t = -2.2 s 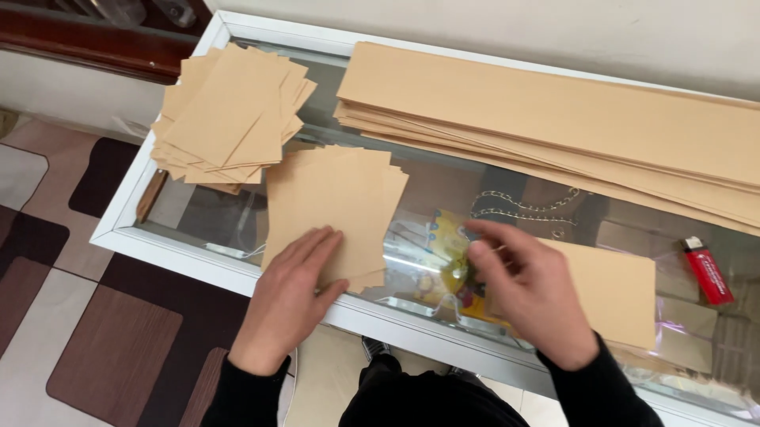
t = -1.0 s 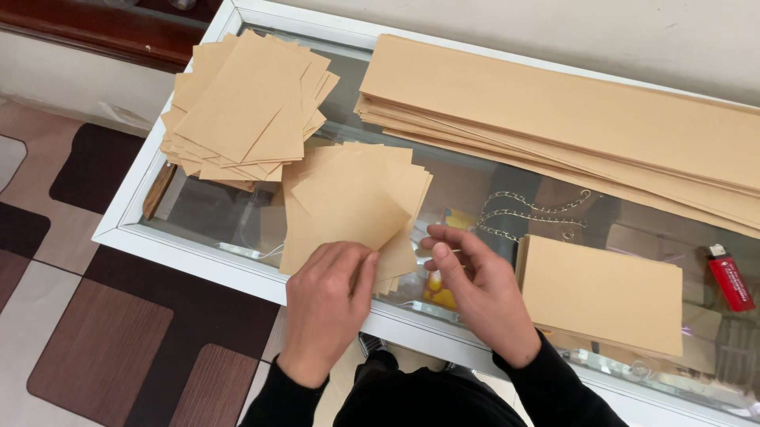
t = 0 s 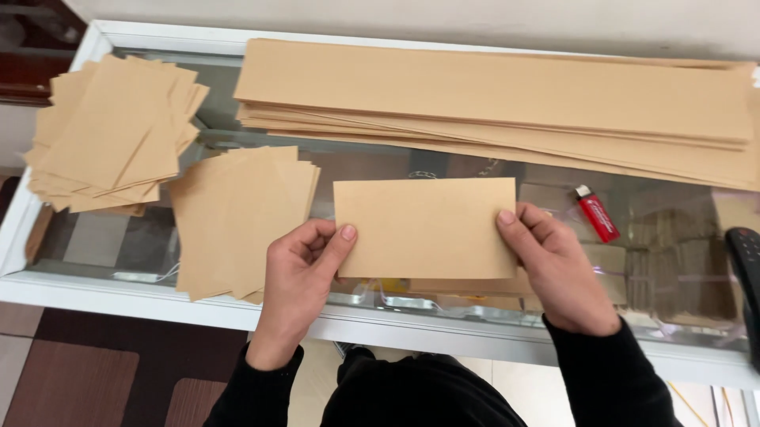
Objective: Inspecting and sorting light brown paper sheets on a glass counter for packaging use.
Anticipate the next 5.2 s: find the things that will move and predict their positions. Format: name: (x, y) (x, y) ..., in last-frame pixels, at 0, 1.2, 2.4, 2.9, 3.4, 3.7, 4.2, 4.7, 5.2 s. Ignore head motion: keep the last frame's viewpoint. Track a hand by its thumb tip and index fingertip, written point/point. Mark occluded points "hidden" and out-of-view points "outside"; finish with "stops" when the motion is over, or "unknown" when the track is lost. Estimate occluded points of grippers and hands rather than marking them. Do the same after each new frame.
light brown paper sheet: (425, 228) (486, 246) (474, 249) (474, 249) (474, 249) (474, 249) hidden hidden hidden
light brown paper sheet: (247, 223) (247, 223) (247, 223) (231, 215) (248, 228) (274, 244) (434, 227) (512, 240) (519, 241)
left hand: (351, 231)/(352, 238) (423, 248)/(401, 263) (326, 261)/(310, 221) (263, 263)/(266, 253) (236, 256)/(215, 224) (229, 248)/(228, 261) (364, 229)/(360, 240) (426, 238)/(405, 257) (426, 243)/(403, 259)
right hand: (506, 214)/(491, 221) (538, 244)/(560, 271) (524, 220)/(529, 203) (324, 239)/(325, 231) (320, 228)/(322, 255) (333, 236)/(323, 240) (514, 221)/(521, 231) (551, 243)/(563, 265) (544, 248)/(559, 271)

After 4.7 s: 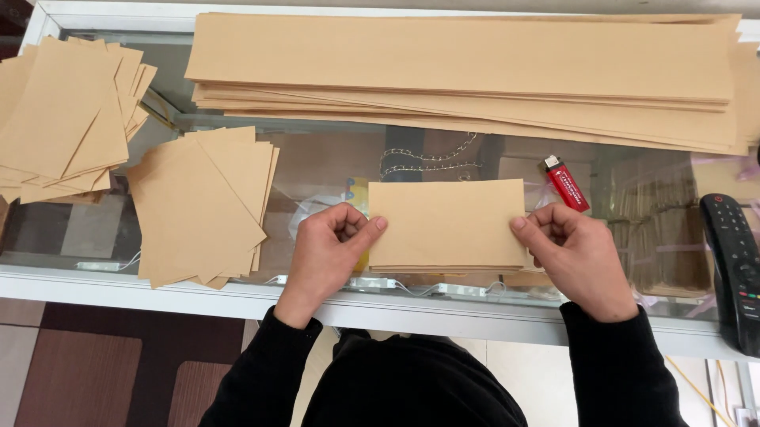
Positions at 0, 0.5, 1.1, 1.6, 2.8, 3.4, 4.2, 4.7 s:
light brown paper sheet: (446, 223) (448, 224) (431, 247) (431, 247) (431, 247) (431, 247) hidden hidden
light brown paper sheet: (197, 210) (197, 210) (197, 210) (197, 210) (222, 213) (334, 230) (450, 214) (447, 219)
left hand: (383, 222)/(361, 243) (385, 227)/(361, 245) (377, 239)/(367, 216) (320, 257)/(301, 210) (161, 234)/(93, 197) (241, 220)/(254, 245) (380, 210)/(370, 225) (382, 217)/(371, 232)
right hand: (515, 221)/(528, 243) (510, 225)/(525, 248) (518, 228)/(526, 211) (524, 211)/(543, 183) unknown

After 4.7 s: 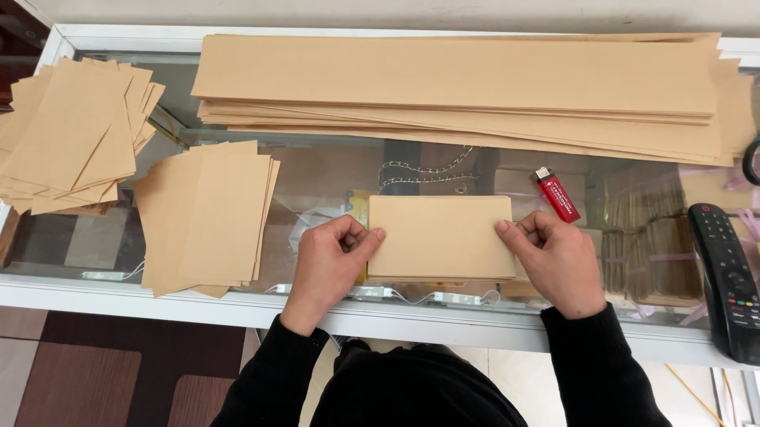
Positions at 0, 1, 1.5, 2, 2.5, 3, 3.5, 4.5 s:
light brown paper sheet: (223, 217) (223, 217) (223, 217) (223, 217) (223, 217) (209, 224) (220, 274) (440, 231)
left hand: (378, 234)/(367, 248) (372, 265)/(357, 236) (258, 272)/(226, 231) (249, 258)/(189, 229) (239, 240)/(202, 224) (238, 273)/(229, 243) (160, 270)/(156, 259) (380, 240)/(359, 262)
right hand: (503, 225)/(516, 244) (517, 242)/(520, 226) (384, 231)/(377, 211) (259, 267)/(268, 245) (247, 261)/(259, 239) (248, 241)/(252, 220) (290, 230)/(311, 181) (504, 220)/(518, 245)

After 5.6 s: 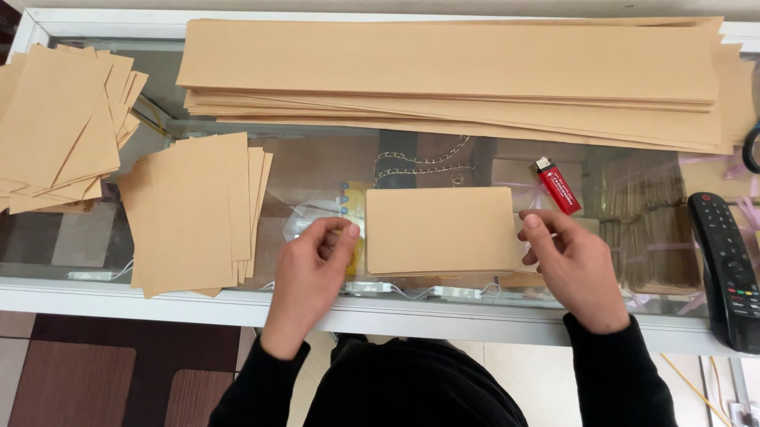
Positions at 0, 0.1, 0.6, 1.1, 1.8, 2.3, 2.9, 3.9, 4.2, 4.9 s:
light brown paper sheet: (209, 199) (209, 199) (209, 199) (209, 199) (159, 216) (229, 260) (371, 236) (446, 229) (445, 229) (442, 237)
left hand: (358, 230)/(353, 232) (370, 243)/(357, 224) (342, 249)/(333, 213) (252, 274)/(201, 227) (172, 252)/(200, 252) (185, 237)/(143, 203) (295, 234)/(296, 248) (387, 223)/(358, 243) (387, 223)/(358, 241) (381, 257)/(363, 231)
right hand: (526, 218)/(519, 223) (522, 228)/(515, 220) (526, 216)/(524, 203) (279, 245)/(274, 223) (206, 260)/(224, 226) (276, 229)/(263, 211) (448, 177)/(422, 167) (499, 224)/(525, 250) (497, 225)/(524, 247) (509, 238)/(511, 220)

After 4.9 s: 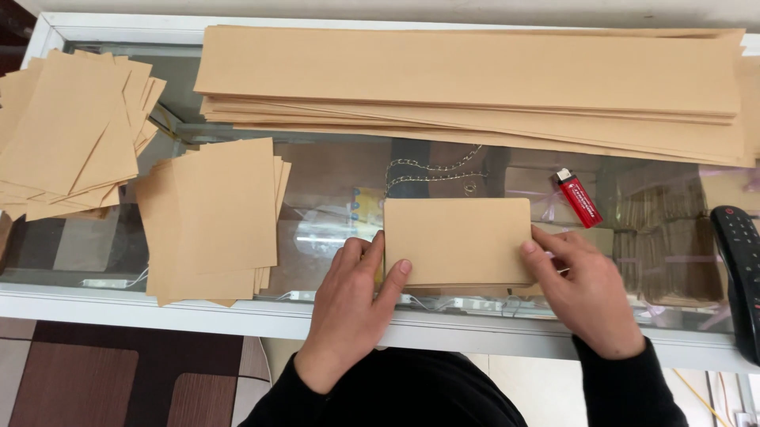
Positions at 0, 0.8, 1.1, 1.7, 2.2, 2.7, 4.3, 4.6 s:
light brown paper sheet: (232, 206) (232, 206) (223, 220) (214, 233) (221, 234) (323, 244) (477, 251) (477, 251)
left hand: (402, 265)/(383, 237) (279, 275)/(255, 227) (265, 267)/(252, 244) (248, 281)/(246, 272) (189, 287)/(195, 280) (244, 254)/(251, 266) (389, 237)/(382, 254) (415, 260)/(389, 236)
right hand: (530, 248)/(531, 229) (292, 244)/(290, 225) (291, 225)/(289, 209) (293, 207)/(290, 193) (319, 201)/(322, 175) (397, 220)/(394, 236) (545, 231)/(545, 240) (537, 252)/(537, 229)

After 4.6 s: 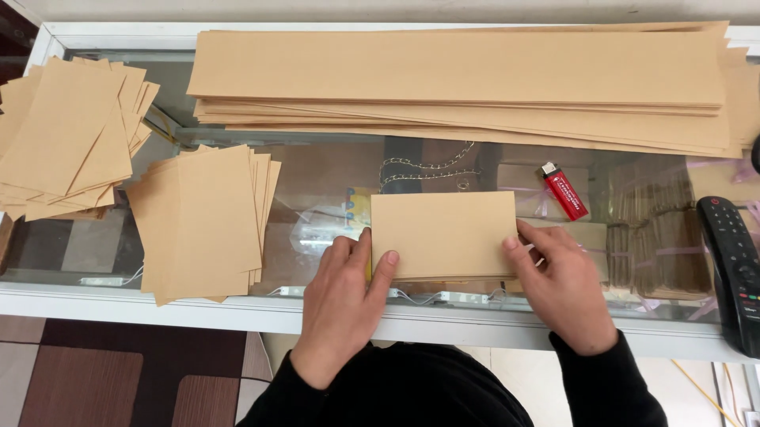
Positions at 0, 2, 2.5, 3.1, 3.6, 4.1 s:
light brown paper sheet: (218, 211) (218, 211) (218, 211) (218, 211) (218, 211) (187, 230)
left hand: (390, 257)/(368, 235) (293, 232)/(280, 207) (290, 233)/(279, 210) (224, 259)/(216, 231) (243, 291)/(226, 242) (147, 295)/(158, 282)

